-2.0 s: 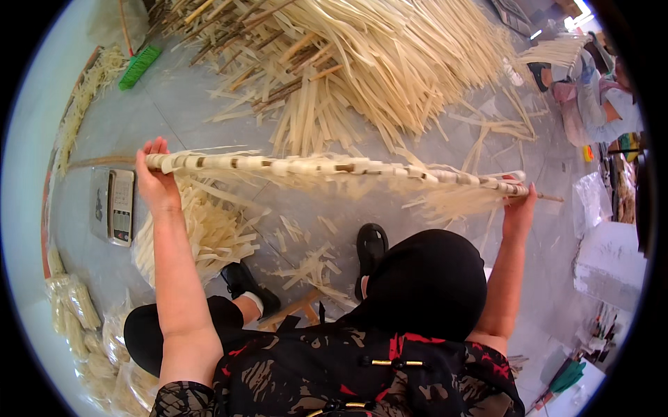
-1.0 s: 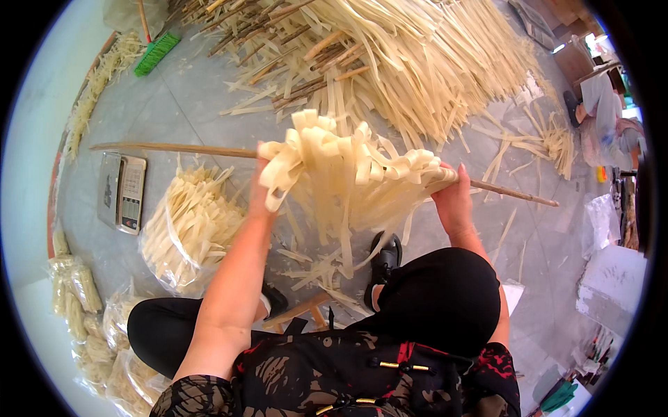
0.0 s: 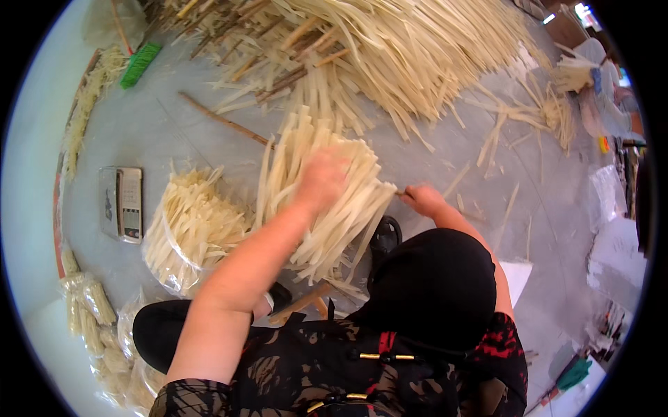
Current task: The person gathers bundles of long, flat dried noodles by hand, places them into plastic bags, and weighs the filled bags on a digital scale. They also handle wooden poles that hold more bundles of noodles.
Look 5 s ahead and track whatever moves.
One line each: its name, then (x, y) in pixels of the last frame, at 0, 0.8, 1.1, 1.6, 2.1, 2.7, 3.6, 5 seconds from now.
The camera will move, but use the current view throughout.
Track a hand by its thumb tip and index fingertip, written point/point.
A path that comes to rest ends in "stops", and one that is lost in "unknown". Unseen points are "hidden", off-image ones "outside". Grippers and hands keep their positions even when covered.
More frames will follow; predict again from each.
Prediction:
long wooden pole: (329, 165) (362, 179) (408, 196) (434, 226) (496, 284) (541, 335) hidden hidden
large bunch of flat dried noodles: (318, 198) (317, 188) (296, 191) (300, 192) (310, 214) stops
left hand: (342, 177)/(345, 159) (403, 200)/(406, 193) (370, 197)/(371, 187) (375, 208)/(376, 200) (374, 201)/(382, 184) (507, 361)/(528, 339) (245, 186)/(243, 173) (270, 201)/(272, 189)
right hand: (402, 200)/(407, 196) (452, 232)/(455, 223) (517, 260)/(518, 253) (470, 247)/(471, 238) (537, 306)/(539, 303) (555, 356)/(558, 351) (523, 299)/(527, 288) (265, 190)/(277, 184)

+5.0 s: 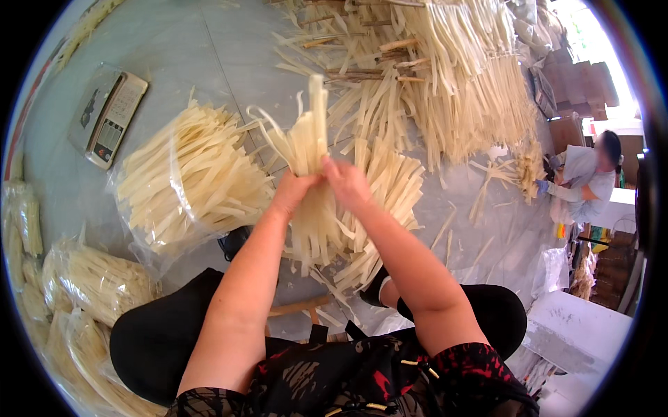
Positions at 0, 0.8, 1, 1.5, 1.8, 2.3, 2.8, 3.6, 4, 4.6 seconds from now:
handful of flat dried noodles: (311, 177) (430, 308) (427, 298) (405, 285) (338, 231) (206, 133) (226, 127) (230, 166) (206, 187) hidden
open clear plastic bag of noodles: (188, 182) (188, 182) (188, 182) (188, 182) (188, 182) (188, 182) (188, 182) (162, 189) (164, 191) (181, 191)
left hand: (326, 174)/(324, 163) (459, 309)/(469, 270) (459, 303)/(467, 269) (431, 271)/(439, 244) (375, 203)/(376, 153) (225, 79)/(249, 30) (199, 118)/(222, 96) (165, 182)/(168, 168) (160, 187)/(161, 176) (120, 196)/(121, 192)
right hand: (327, 161)/(330, 161) (519, 163)/(496, 90) (480, 174)/(458, 94) (509, 145)/(481, 86) (334, 306)/(368, 144) (194, 241)/(221, 77) (236, 169)/(249, 103) (261, 169)/(224, 141) (225, 198)/(193, 181) (231, 166)/(248, 133)

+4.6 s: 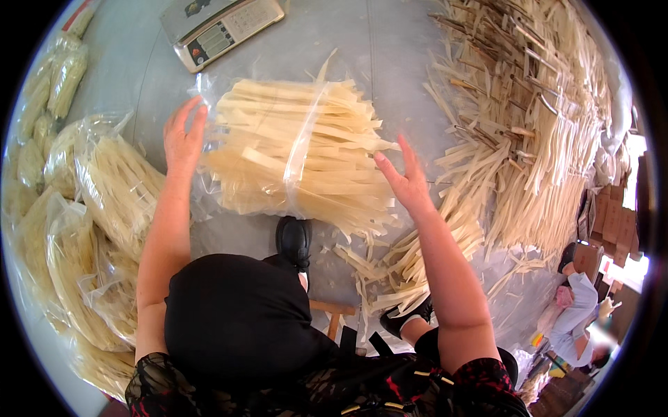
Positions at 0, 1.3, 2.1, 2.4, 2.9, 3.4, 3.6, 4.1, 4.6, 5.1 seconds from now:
large bunch of flat dried noodles: (409, 266) (409, 266) (409, 266) (409, 266) (409, 266) (409, 266) (409, 266) (409, 266) (433, 257) (431, 253)
handful of flat dried noodles: hidden (432, 230) (411, 222) (425, 219) (350, 147) (332, 150) hidden hidden hidden hidden
open clear plastic bag of noodles: (292, 151) (314, 148) (300, 152) (299, 153) (290, 151) (296, 154) (286, 156) (303, 155) (299, 146) (299, 146)
left hand: (213, 114)/(211, 109) (295, 162)/(299, 138) (278, 135)/(283, 126) (282, 138)/(287, 129) (281, 129)/(285, 124) (313, 148)/(316, 136) (300, 148)/(303, 136) (331, 169)/(336, 140) (325, 168)/(331, 139) (324, 169)/(327, 138)
right hand: (369, 163)/(390, 138) (409, 238)/(445, 227) (402, 237)/(426, 223) (417, 236)/(436, 221) (384, 188)/(379, 141) (326, 168)/(320, 131) (342, 172)/(348, 121) (393, 191)/(432, 165) (449, 247)/(451, 256) (430, 246)/(458, 254)

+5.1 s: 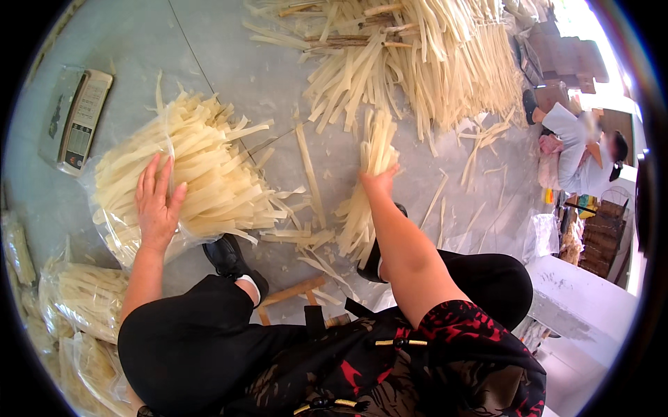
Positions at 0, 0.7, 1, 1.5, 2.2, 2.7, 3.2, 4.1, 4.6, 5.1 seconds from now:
large bunch of flat dried noodles: (372, 182) (363, 180) (367, 271) (439, 274) (394, 275) (282, 251) (263, 152) (201, 164) (213, 193) (198, 200)
open clear plastic bag of noodles: (177, 175) (177, 175) (177, 175) (177, 175) (177, 175) (177, 175) (177, 175) (142, 203) (137, 206) (135, 207)
left hand: (185, 185)/(172, 158) (434, 246)/(394, 144) (409, 264)/(409, 225) (457, 286)/(456, 253) (436, 211)/(432, 168) (283, 186)/(254, 83) (168, 169)/(172, 151) (158, 203)/(153, 198) (169, 205)/(160, 189) (173, 205)/(161, 184)
right hand: (365, 176)/(402, 166) (322, 221)/(396, 115) (485, 265)/(493, 146) (569, 173)/(539, 99) (461, 233)/(399, 148) (304, 294)/(327, 140) (261, 187)/(259, 112) (242, 160)/(186, 136) (237, 205)/(190, 180) (222, 197)/(196, 166)

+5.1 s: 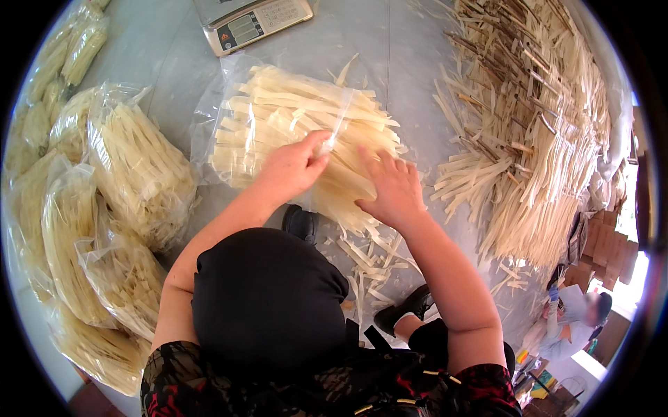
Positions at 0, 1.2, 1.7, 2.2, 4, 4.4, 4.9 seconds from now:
open clear plastic bag of noodles: (297, 136) (305, 132) (310, 91) (358, 119) stops
pair of wooden poles draped with noodles: hidden hidden hidden hidden (586, 163) (586, 163) (589, 186)
left hand: (326, 165)/(326, 140) (309, 199)/(314, 194) (282, 156)/(286, 153) (292, 136)/(298, 114) unknown
right hand: (359, 191)/(362, 154) (313, 161)/(317, 157) (318, 137)/(320, 115) (451, 277)/(448, 261) (503, 302)/(510, 274) (512, 294)/(519, 267) (525, 273)/(533, 246)

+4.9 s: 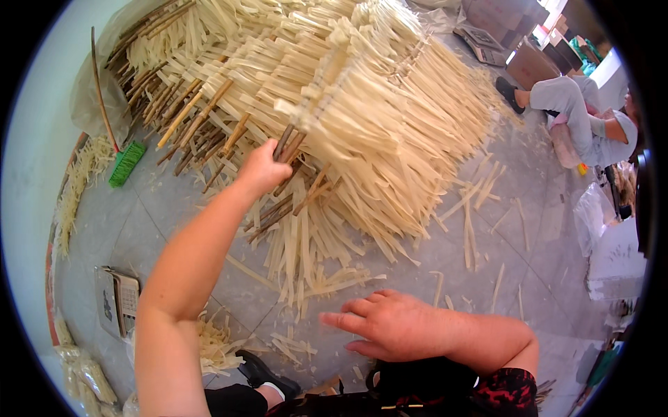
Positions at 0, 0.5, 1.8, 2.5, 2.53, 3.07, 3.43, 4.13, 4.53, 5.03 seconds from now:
pair of wooden poles draped with noodles: (339, 83) (343, 196) (381, 331) (326, 395) (323, 389) (312, 335) (334, 347) (339, 334) (340, 334) (337, 313)
left hand: (286, 168)/(280, 155) (223, 341)/(215, 318) (171, 345)/(175, 341) (121, 314)/(95, 311) (120, 308)/(100, 302) (150, 290)/(164, 272) (152, 283)/(160, 276) (186, 286)/(198, 277) (193, 285)/(206, 280) (226, 282)/(238, 277)
right hand: (356, 346)/(331, 316) (425, 183)/(436, 138) (540, 264)/(557, 263) (544, 259)/(539, 259) (544, 260)/(538, 260) (537, 268)/(528, 265) (531, 269)/(518, 263) (488, 274)/(472, 265) (482, 271)/(473, 260) (450, 254)/(439, 246)

